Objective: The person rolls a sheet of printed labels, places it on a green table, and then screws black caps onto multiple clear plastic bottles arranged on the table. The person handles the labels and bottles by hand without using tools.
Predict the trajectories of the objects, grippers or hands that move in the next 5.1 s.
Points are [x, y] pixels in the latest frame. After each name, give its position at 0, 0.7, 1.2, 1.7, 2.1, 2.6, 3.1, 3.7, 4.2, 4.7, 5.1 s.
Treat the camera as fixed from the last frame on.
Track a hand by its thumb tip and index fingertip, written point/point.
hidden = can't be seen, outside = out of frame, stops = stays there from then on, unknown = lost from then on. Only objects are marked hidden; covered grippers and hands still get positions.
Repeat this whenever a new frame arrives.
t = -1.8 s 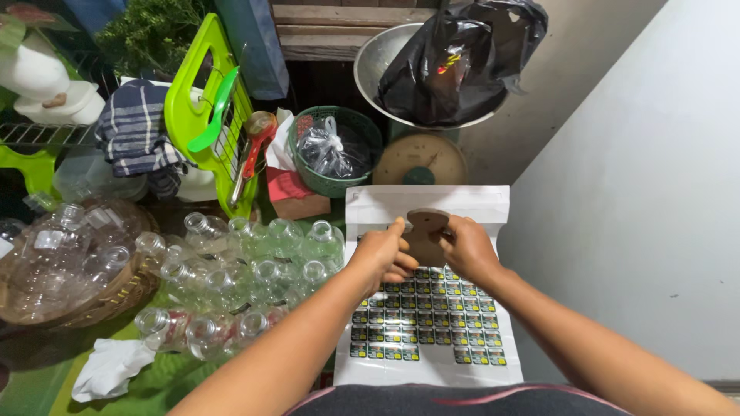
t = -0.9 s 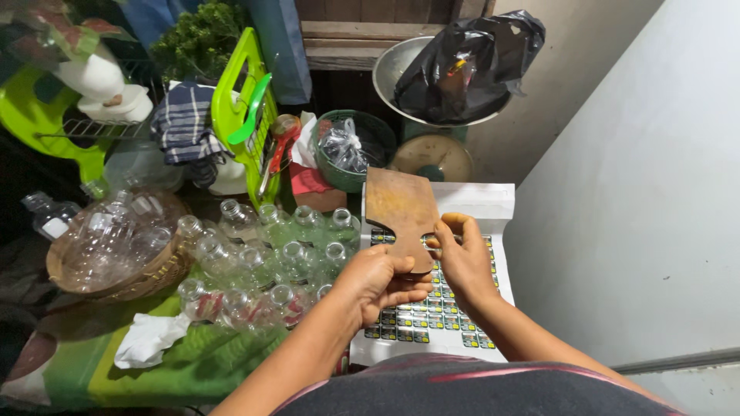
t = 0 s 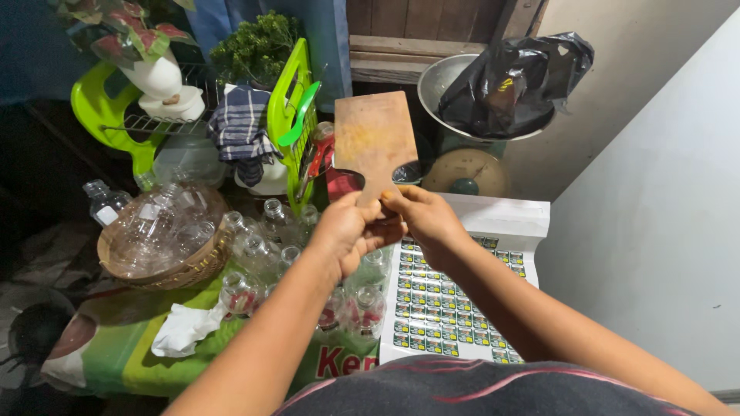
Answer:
wooden cutting board: [375, 140] [327, 106] [324, 108] [321, 107] [323, 95] [320, 92] [329, 99] stops
white sheet of printed labels: [460, 289] [460, 289] [460, 289] [460, 289] [460, 289] [460, 289] [460, 289] [460, 289] [479, 294] stops
left hand: [376, 203]/[386, 197] [316, 153]/[328, 149] [312, 160]/[321, 157] [309, 166]/[313, 164] [300, 150]/[307, 153] [306, 144]/[309, 155] [438, 261]/[437, 248] [444, 366]/[437, 344] outside/[423, 392] [420, 414]/[422, 393] [426, 387]/[429, 384]
right hand: [389, 194]/[379, 196] [334, 157]/[328, 155] [330, 161]/[323, 160] [329, 167]/[323, 167] [338, 175]/[333, 175] [379, 196]/[373, 195] [439, 293]/[440, 292] [477, 394]/[473, 370] [485, 405]/[490, 401] [490, 412]/[490, 405] outside/[494, 398]

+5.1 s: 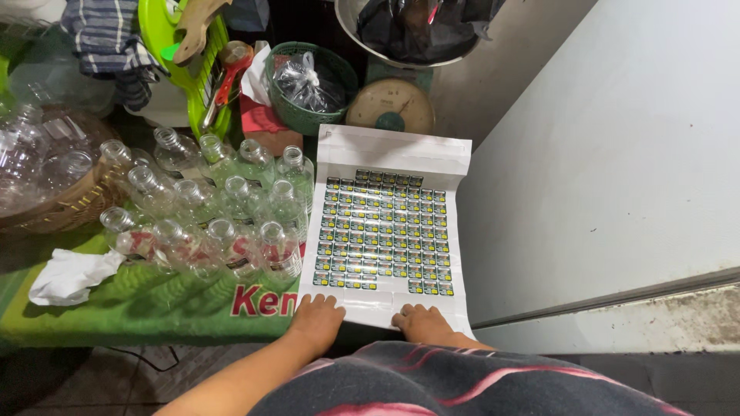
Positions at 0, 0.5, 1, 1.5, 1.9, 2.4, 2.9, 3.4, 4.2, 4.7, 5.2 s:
white sheet of printed labels: [388, 231] [394, 226] [424, 262] [430, 263] [439, 297] [437, 276] [497, 207] [474, 225] [420, 229] [440, 241] [422, 261]
left hand: [332, 321]/[336, 318] [365, 296]/[368, 276] [406, 310]/[425, 276] [419, 316]/[420, 299] [421, 322]/[446, 273] [428, 307]/[434, 287] [582, 374]/[577, 230] [456, 225]/[481, 185] [364, 146]/[379, 119] [402, 150]/[394, 87] [373, 179]/[363, 150]
right hand: [399, 341]/[396, 326] [427, 302]/[416, 284] [453, 300]/[444, 281] [453, 312]/[461, 303] [452, 292]/[452, 286] [465, 318]/[458, 282] [540, 213]/[520, 217] [537, 176]/[516, 181] [603, 181]/[620, 156] [622, 181]/[630, 164] [567, 205]/[576, 181]

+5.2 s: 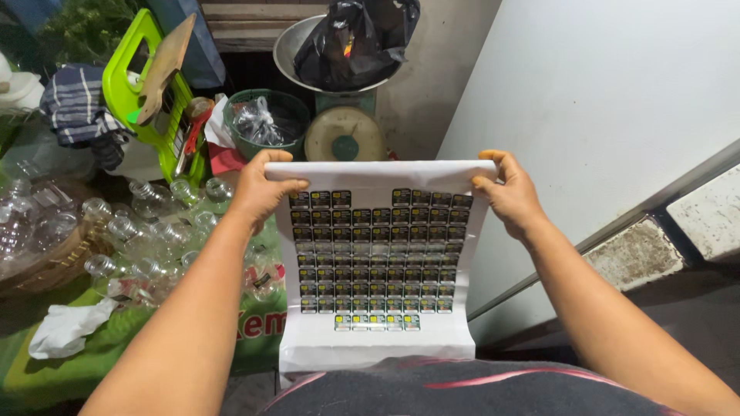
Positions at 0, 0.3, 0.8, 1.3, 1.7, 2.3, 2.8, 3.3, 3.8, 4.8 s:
white sheet of printed labels: [377, 254] [371, 259] [367, 265] [357, 264] [356, 249] [357, 254] [357, 263] [365, 266] [368, 258] [367, 260]
left hand: [305, 185]/[293, 162] [303, 207]/[285, 182] [336, 356]/[334, 353] [333, 340]/[346, 318] [331, 324]/[345, 293] [335, 313]/[337, 315] [342, 310]/[346, 300] [350, 317]/[368, 286] [345, 306]/[361, 289] [341, 313]/[348, 295]
right hand: [474, 180]/[479, 158] [458, 196]/[458, 177] [435, 206]/[453, 193] [397, 270]/[403, 236] [397, 274]/[402, 250] [376, 337]/[370, 306] [387, 306]/[377, 298] [381, 292]/[375, 285] [375, 317]/[369, 294] [399, 322]/[386, 305]

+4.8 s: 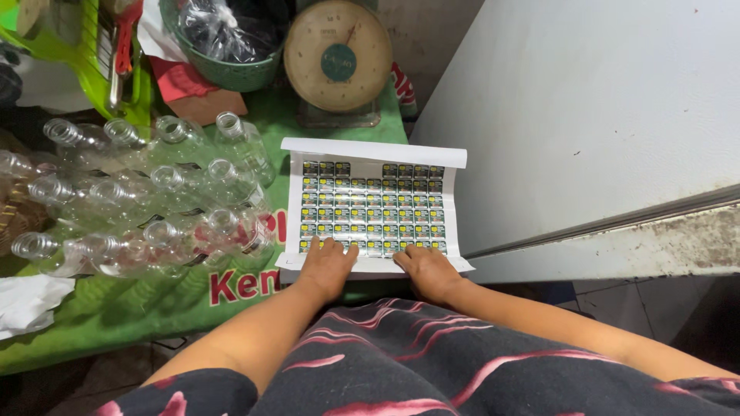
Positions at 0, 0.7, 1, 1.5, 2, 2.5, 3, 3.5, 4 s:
white sheet of printed labels: [373, 208] [362, 220] [364, 222] [368, 221] [371, 228] [368, 236] [373, 240] [377, 236] [377, 230]
left hand: [346, 268]/[354, 248] [342, 269]/[344, 265] [341, 268]/[344, 250] [343, 271]/[355, 232] [343, 279]/[352, 250] [361, 276]/[363, 262] [355, 277]/[371, 244] [360, 268]/[364, 239] [359, 257]/[382, 238]
right hand: [412, 277]/[397, 259] [414, 271]/[389, 243] [416, 268]/[392, 250] [407, 249]/[395, 228] [422, 266]/[405, 241] [414, 270]/[391, 247] [413, 266]/[395, 243] [411, 278]/[396, 252] [413, 249]/[401, 232]

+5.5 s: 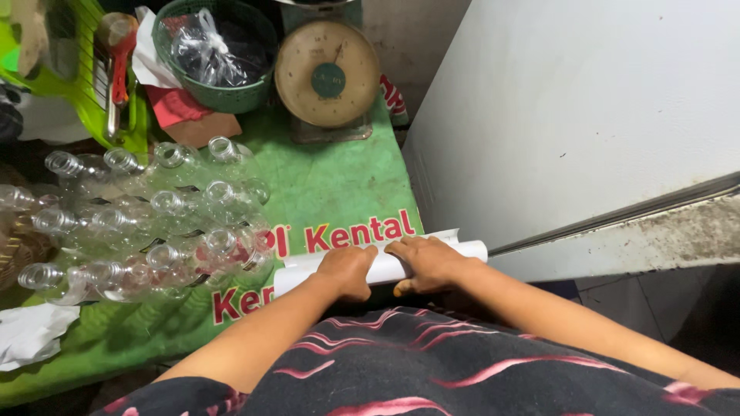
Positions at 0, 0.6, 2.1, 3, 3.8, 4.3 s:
white sheet of printed labels: [383, 263] [401, 270] [413, 309] [289, 276] outside outside
left hand: [361, 285]/[369, 261] [382, 290]/[384, 266] [406, 353]/[404, 306] [265, 264]/[300, 240] outside outside
right hand: [400, 292]/[388, 253] [429, 292]/[408, 255] [459, 312]/[429, 290] [276, 368]/[270, 316] outside outside

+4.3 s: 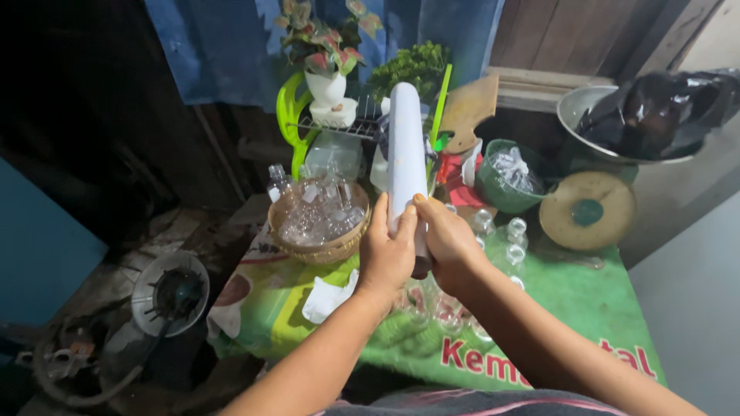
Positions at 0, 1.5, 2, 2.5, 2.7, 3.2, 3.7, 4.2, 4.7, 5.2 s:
white sheet of printed labels: [408, 176] [352, 127] [353, 116] [350, 112] [347, 111] [349, 109] [348, 106] stops
left hand: [411, 209]/[388, 192] [350, 146]/[339, 144] [350, 139]/[340, 136] [348, 145]/[339, 140] [344, 144]/[337, 139] [351, 132]/[340, 135] [351, 131]/[337, 127] [349, 132]/[334, 128] [346, 133]/[334, 131] [339, 141]/[325, 124]
right hand: [421, 200]/[406, 211] [358, 145]/[353, 154] [356, 142]/[353, 146] [343, 161]/[345, 152] [341, 160]/[344, 149] [345, 155]/[348, 138] [347, 155]/[358, 143] [349, 151]/[359, 148] [352, 156]/[357, 157] [356, 177]/[360, 172]

